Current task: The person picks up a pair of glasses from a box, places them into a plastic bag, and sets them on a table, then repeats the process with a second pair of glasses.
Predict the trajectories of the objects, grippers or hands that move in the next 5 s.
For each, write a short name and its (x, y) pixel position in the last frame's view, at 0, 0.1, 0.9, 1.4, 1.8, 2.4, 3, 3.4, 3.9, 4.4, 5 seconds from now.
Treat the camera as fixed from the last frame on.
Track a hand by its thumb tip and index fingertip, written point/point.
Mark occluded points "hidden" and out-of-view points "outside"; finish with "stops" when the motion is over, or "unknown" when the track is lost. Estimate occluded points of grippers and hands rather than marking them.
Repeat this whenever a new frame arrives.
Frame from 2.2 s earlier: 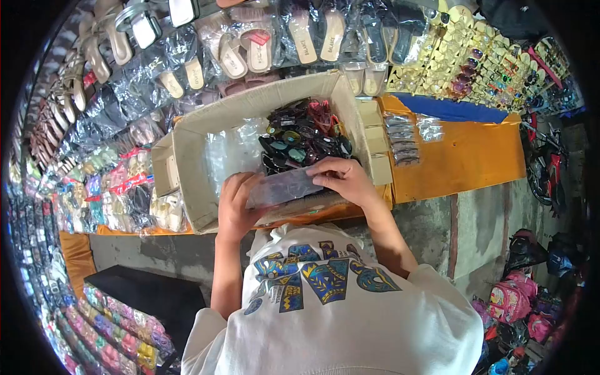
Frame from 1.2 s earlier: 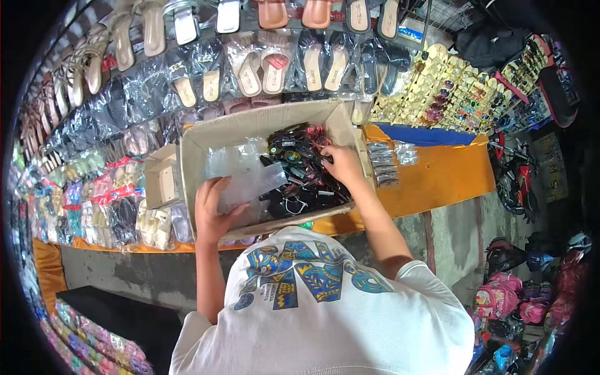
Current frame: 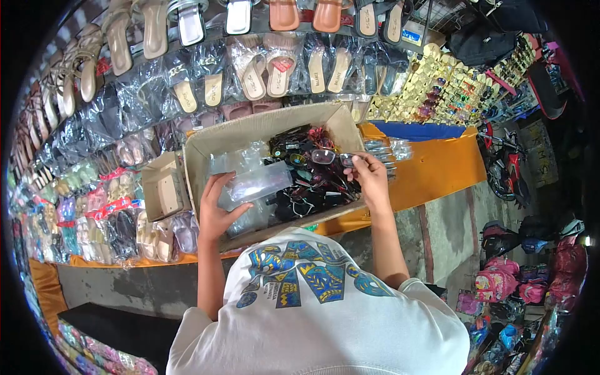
clear plastic sleeve: (260, 182) (263, 181) (264, 177) (281, 182) (289, 186) (310, 198) (327, 250) (340, 302) (375, 286) (410, 230) (395, 190)
dark rectangular eyeglasses: (335, 158) (336, 160) (316, 165) (295, 178) (296, 186) (312, 199) (327, 251) (339, 303) (375, 286) (410, 230) (395, 190)
left hand: (251, 205)/(233, 174) (254, 205)/(236, 173) (256, 200)/(239, 169) (276, 205)/(259, 172) (276, 199)/(257, 174) (300, 207)/(283, 189) (317, 260)/(302, 246) (333, 311)/(321, 302) (366, 296)/(357, 284) (404, 236)/(399, 225) (393, 193)/(387, 186)
right hand: (354, 158)/(351, 154) (357, 158)/(352, 154) (339, 159)/(335, 154) (315, 170)/(313, 160) (321, 177)/(322, 173) (336, 194)/(338, 191) (350, 246)/(354, 226) (362, 290)/(368, 283) (401, 278)/(395, 274) (421, 230)/(421, 223) (401, 191)/(400, 186)

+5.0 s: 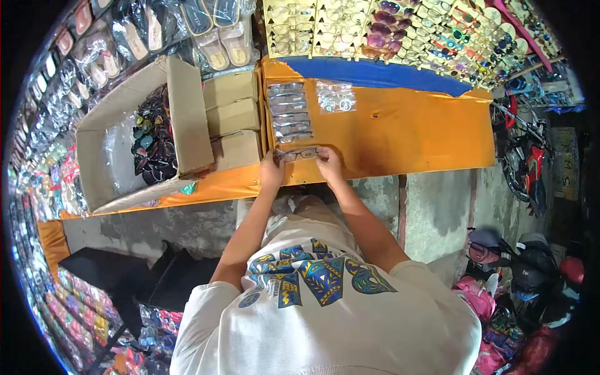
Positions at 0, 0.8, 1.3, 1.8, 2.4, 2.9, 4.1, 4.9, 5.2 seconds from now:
left hand: (284, 159)/(276, 149) (281, 155)/(275, 144) (280, 153)/(273, 142) (281, 152)/(273, 139) (280, 157)/(272, 146) (282, 158)/(275, 146) (110, 218)/(109, 214) (86, 178)/(84, 170) (106, 151)/(106, 141)
right hand: (314, 156)/(317, 148) (312, 156)/(314, 146) (316, 153)/(323, 134) (308, 155)/(316, 134) (310, 160)/(318, 139) (308, 158)/(317, 136) (148, 148)/(136, 150) (133, 161)/(130, 153) (123, 159)/(124, 146)

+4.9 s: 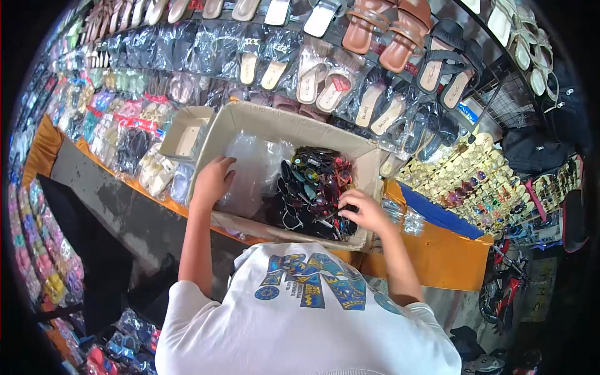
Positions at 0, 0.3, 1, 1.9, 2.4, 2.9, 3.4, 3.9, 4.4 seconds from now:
clear plastic sleeve: hidden hidden hidden (240, 164) (265, 152) (268, 151) (293, 165) (302, 168) (311, 175)
dark rectangular eyeglasses: (339, 210) (329, 205) (330, 209) (333, 206) (337, 207) (335, 198) (341, 172) (340, 178) (322, 178)
left hand: (231, 172)/(232, 161) (237, 155)/(244, 145) (236, 146)/(240, 142) (238, 159)/(242, 141) (252, 154)/(267, 152) (262, 164)/(267, 138) (291, 180)/(289, 149) (296, 182)/(296, 149) (306, 186)/(308, 157)
right hand: (341, 216)/(342, 207) (333, 207)/(340, 197) (333, 213)/(339, 205) (336, 210)/(342, 202) (342, 210)/(348, 202) (345, 201)/(350, 193) (357, 174)/(363, 165) (355, 177)/(360, 169) (343, 181)/(342, 170)

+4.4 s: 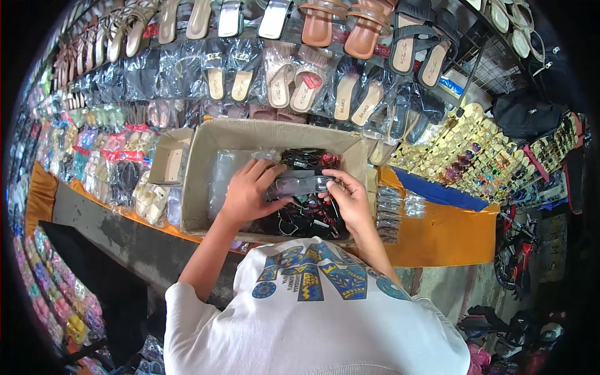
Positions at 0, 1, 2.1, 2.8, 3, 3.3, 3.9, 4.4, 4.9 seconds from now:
clear plastic sleeve: (292, 185) (298, 177) (352, 203) (433, 232) (423, 239) (397, 245) (386, 245) stops
dark rectangular eyeglasses: (305, 185) (303, 180) (355, 205) (434, 232) (424, 240) (397, 245) (386, 245) stops
left hand: (288, 198)/(284, 168) (278, 180)/(276, 173) (336, 202)/(335, 191) (422, 234)/(418, 224) (413, 241)/(409, 234) (390, 250)/(384, 250) (379, 250)/(373, 242) (382, 252)/(376, 245) (376, 253)/(370, 242)
right hand: (327, 184)/(324, 172) (334, 185)/(339, 175) (387, 213)/(386, 209) (451, 238)/(448, 232) (438, 243)/(436, 236) (410, 248)/(408, 244) (397, 249)/(398, 242) (395, 252)/(397, 244) (397, 254)/(400, 245)

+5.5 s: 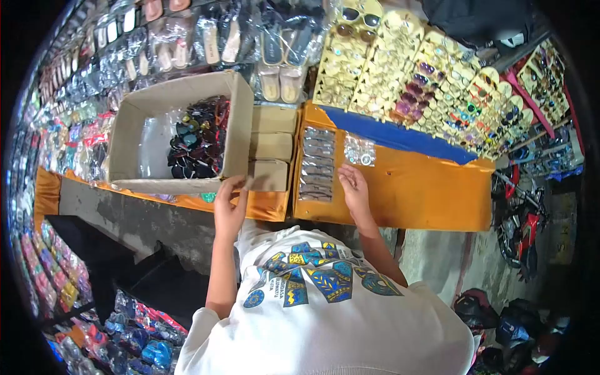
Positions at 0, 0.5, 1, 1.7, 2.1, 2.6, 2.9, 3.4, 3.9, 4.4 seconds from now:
black glasses with white tag: hidden hidden hidden hidden hidden (202, 128) (198, 121) (210, 106) (206, 103) (206, 103)
left hand: (244, 189)/(244, 179) (144, 170)/(144, 163) (116, 161)/(116, 156) (126, 150)/(127, 142) (132, 153)/(133, 146) stops
right hand: (341, 177)/(342, 167) (223, 139)/(221, 131) (202, 115)/(202, 106) (216, 127)/(220, 116) (218, 137)/(221, 127) (201, 122)/(201, 115) (204, 119)/(202, 112) (214, 115)/(217, 102) (214, 127)/(216, 113) (216, 126)/(219, 122)

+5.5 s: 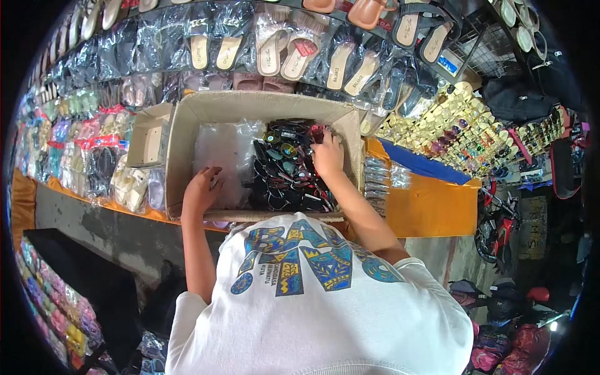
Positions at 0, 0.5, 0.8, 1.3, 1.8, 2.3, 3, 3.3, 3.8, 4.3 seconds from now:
round purple-tinted sunglasses: hidden (318, 153) (320, 149) (300, 169) (282, 176) (279, 176) (286, 173) stops
left hand: (221, 181)/(220, 170) (222, 181)/(219, 170) (221, 180)/(219, 169) (241, 173)/(241, 162) (259, 177)/(260, 170) (254, 173)/(255, 169) (218, 149)/(213, 137) (224, 154)/(215, 136) (218, 142)/(205, 126) (223, 136)/(220, 147)
right hand: (315, 154)/(313, 148) (320, 152)/(321, 149) (333, 146)/(334, 145) (315, 165)/(313, 160) (300, 178)/(300, 168) (295, 190)/(295, 165) (301, 186)/(304, 166) stops

